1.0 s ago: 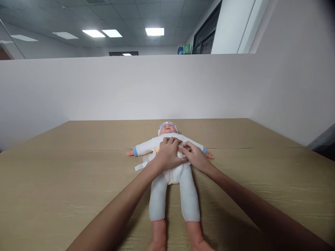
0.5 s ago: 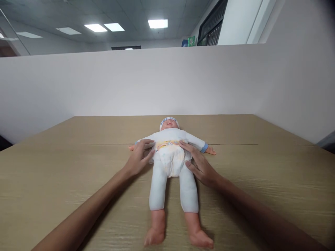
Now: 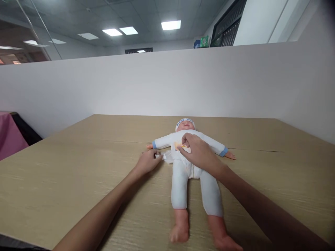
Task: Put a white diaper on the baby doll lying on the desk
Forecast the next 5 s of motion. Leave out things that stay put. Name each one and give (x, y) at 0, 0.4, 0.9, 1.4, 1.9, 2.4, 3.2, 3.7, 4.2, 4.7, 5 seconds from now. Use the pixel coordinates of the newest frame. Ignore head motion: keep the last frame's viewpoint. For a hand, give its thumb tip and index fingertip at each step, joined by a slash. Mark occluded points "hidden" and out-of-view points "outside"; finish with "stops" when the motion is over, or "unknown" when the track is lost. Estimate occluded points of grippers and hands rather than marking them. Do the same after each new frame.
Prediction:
white diaper with orange print: (187, 162) (190, 163) (189, 160) stops
left hand: (163, 154)/(157, 158) (183, 140)/(179, 149) (178, 144)/(171, 145) (191, 189)/(187, 190) (191, 174)/(183, 179) (189, 174)/(186, 175) (189, 172)/(179, 163) (189, 168)/(187, 167) (189, 167)/(185, 166) (179, 159)/(175, 157) (181, 155)/(183, 144)
right hand: (181, 146)/(185, 146) (179, 148)/(187, 150) (188, 142)/(189, 143) (205, 193)/(201, 194) (200, 180)/(201, 182) (199, 182)/(198, 179) (202, 177)/(203, 174) (202, 174)/(202, 173) (203, 171)/(204, 172) (210, 162)/(212, 161) (209, 155)/(205, 144)

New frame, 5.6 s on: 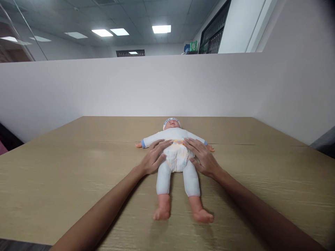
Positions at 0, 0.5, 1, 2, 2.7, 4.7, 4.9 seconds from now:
baby doll in white outfit: (175, 150) (177, 152) (210, 186) outside outside outside outside
white diaper with orange print: (176, 155) (179, 157) (225, 207) outside outside outside outside
left hand: (165, 154)/(171, 143) (158, 143)/(152, 141) (164, 179)/(150, 176) unknown
right hand: (190, 157)/(185, 142) (193, 144)/(195, 140) (214, 164)/(209, 155) outside outside outside/(199, 250) outside

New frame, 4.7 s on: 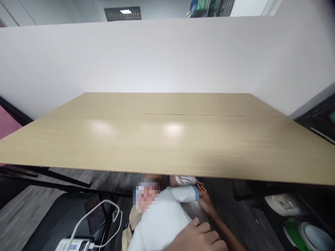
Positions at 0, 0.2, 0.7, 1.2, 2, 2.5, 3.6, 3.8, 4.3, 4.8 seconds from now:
baby doll in white outfit: (167, 227) (167, 224) (167, 235) outside (189, 184) (181, 150) (176, 115) stops
left hand: outside/(216, 249) outside/(215, 248) outside outside (157, 164)/(156, 153) (157, 139)/(149, 135) (152, 113)/(149, 108) (151, 113)/(148, 108) (149, 113)/(145, 109) (144, 110)/(145, 111)
right hand: (188, 188)/(186, 180) (199, 194)/(202, 181) (176, 199)/(170, 192) (204, 206)/(191, 186) (218, 164)/(217, 160) (203, 140)/(202, 137) (193, 113)/(197, 109) (195, 114)/(200, 109) (199, 113)/(200, 109) (204, 113)/(204, 114)

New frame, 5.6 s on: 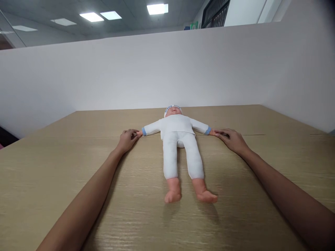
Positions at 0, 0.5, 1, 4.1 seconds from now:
right hand: (216, 134)/(215, 133) (217, 134)/(214, 132) (217, 134)/(214, 132) outside/(175, 217)

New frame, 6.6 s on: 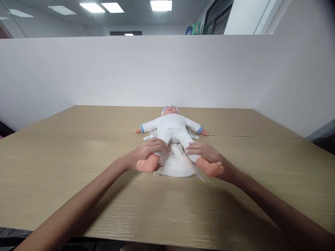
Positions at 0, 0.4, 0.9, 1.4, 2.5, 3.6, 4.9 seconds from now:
baby doll in white outfit: (172, 132) (171, 133) (172, 133) (173, 143) stops
white diaper with orange print: (176, 162) (176, 162) (176, 162) (175, 160) (174, 145) (173, 152) (171, 151)
left hand: (166, 167)/(173, 156) (150, 166)/(166, 161) (151, 164)/(166, 164) (166, 172)/(165, 164) (162, 129)/(159, 134) (191, 146)/(186, 135) (146, 139)/(142, 146)

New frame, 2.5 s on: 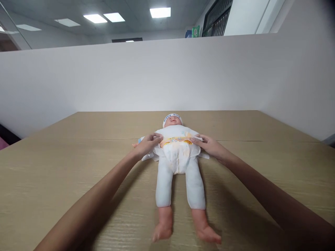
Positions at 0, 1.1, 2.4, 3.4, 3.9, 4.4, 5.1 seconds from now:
white diaper with orange print: (177, 153) (177, 161) (175, 160) (178, 162) (177, 158) stops
left hand: (164, 137)/(162, 142) (196, 154)/(191, 142) (148, 148)/(143, 155) (167, 150)/(162, 144) (175, 189)/(174, 187) (177, 173)/(167, 176) (174, 172)/(168, 171)

